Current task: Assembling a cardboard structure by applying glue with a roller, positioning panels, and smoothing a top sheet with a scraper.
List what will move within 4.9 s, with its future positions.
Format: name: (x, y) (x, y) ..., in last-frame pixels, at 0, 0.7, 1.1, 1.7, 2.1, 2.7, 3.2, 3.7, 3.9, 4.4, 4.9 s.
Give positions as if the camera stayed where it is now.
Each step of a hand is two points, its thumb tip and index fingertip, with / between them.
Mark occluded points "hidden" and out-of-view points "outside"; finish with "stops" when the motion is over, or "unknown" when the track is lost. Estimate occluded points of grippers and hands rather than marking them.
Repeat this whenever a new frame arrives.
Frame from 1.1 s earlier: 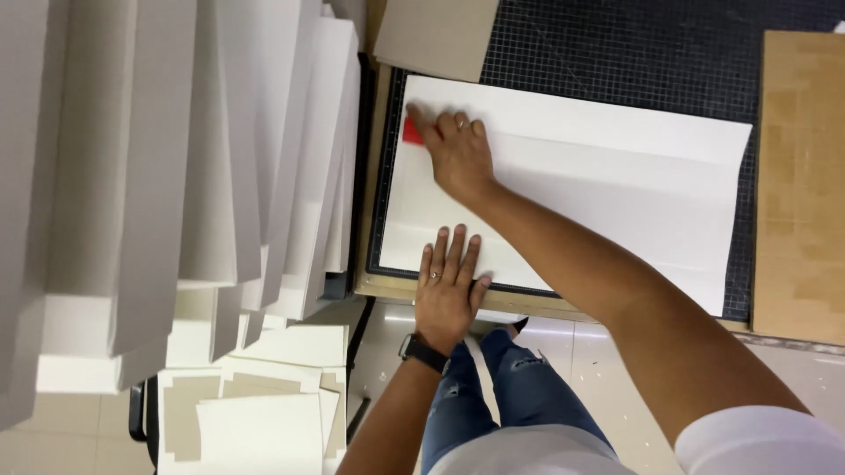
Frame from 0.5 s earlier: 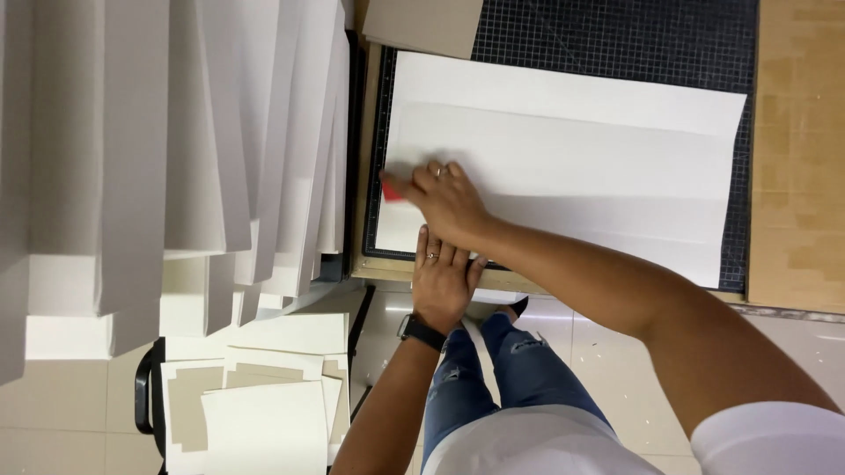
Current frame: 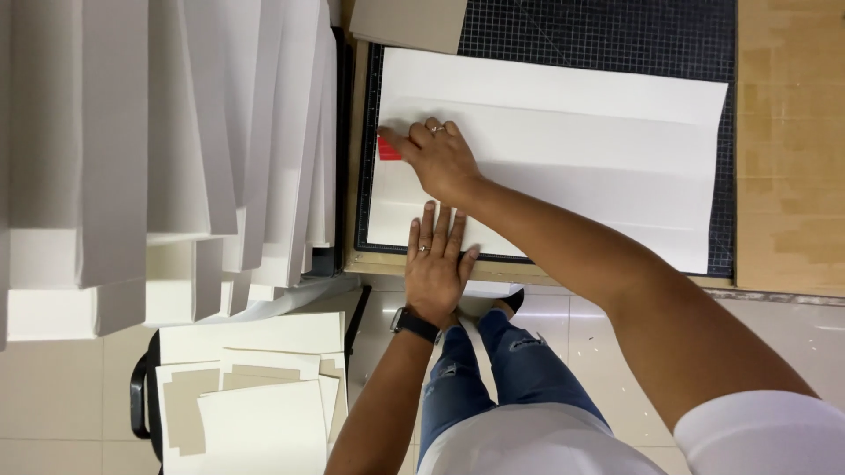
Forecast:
red plastic scraper: (389, 148) (374, 156) (670, 119) (706, 135) (504, 164) (614, 176) (708, 172) (699, 95) (684, 164) (697, 103) (711, 149)
left hand: (478, 246)/(462, 212) (469, 253)/(454, 231) (475, 252)/(462, 219) (480, 257)/(467, 218) (474, 259)/(465, 226) (471, 259)/(466, 224) (590, 218)/(597, 181) (647, 199)/(649, 158) (646, 197)/(646, 158) (668, 198)/(661, 149) (667, 199)/(654, 153)
right hand: (404, 156)/(384, 134) (391, 166)/(369, 143) (680, 126)/(695, 131) (697, 153)/(741, 127) (516, 199)/(525, 172) (611, 200)/(628, 181) (700, 194)/(722, 159) (700, 110)/(709, 77) (695, 177)/(686, 154) (709, 109)/(698, 84) (713, 165)/(722, 136)

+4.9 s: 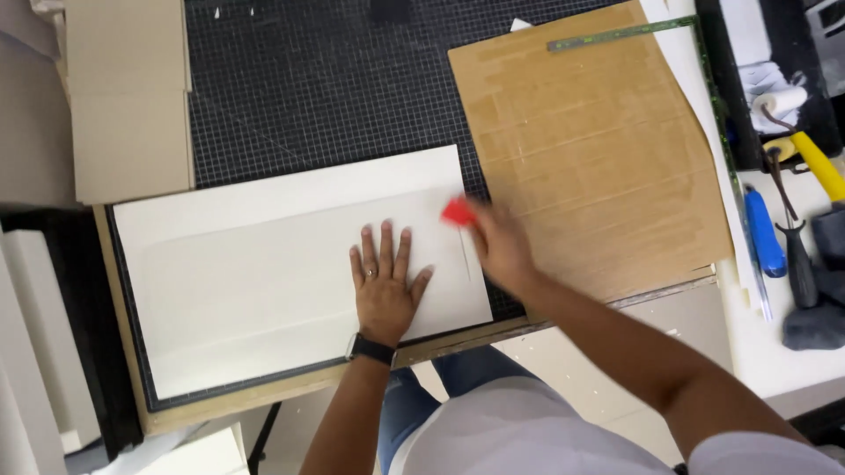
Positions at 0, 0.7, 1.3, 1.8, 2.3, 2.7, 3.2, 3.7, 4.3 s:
red plastic scraper: (458, 212) (471, 238) (473, 247) (440, 224) (432, 179) (426, 205) (445, 285) (409, 291) (545, 220)
left hand: (432, 270)/(409, 230) (445, 251)/(436, 208) (443, 249)/(434, 207) (423, 273)/(414, 232) (426, 272)/(416, 231) (413, 264)/(407, 229) (404, 259)/(397, 221) (353, 269)/(355, 230) (222, 294)/(155, 276)
right hand: (466, 226)/(462, 199) (470, 254)/(487, 224) (469, 265)/(489, 231) (453, 235)/(440, 219) (444, 182)/(423, 162) (439, 212)/(418, 192) (461, 287)/(441, 274) (424, 291)/(416, 284) (553, 222)/(558, 213)

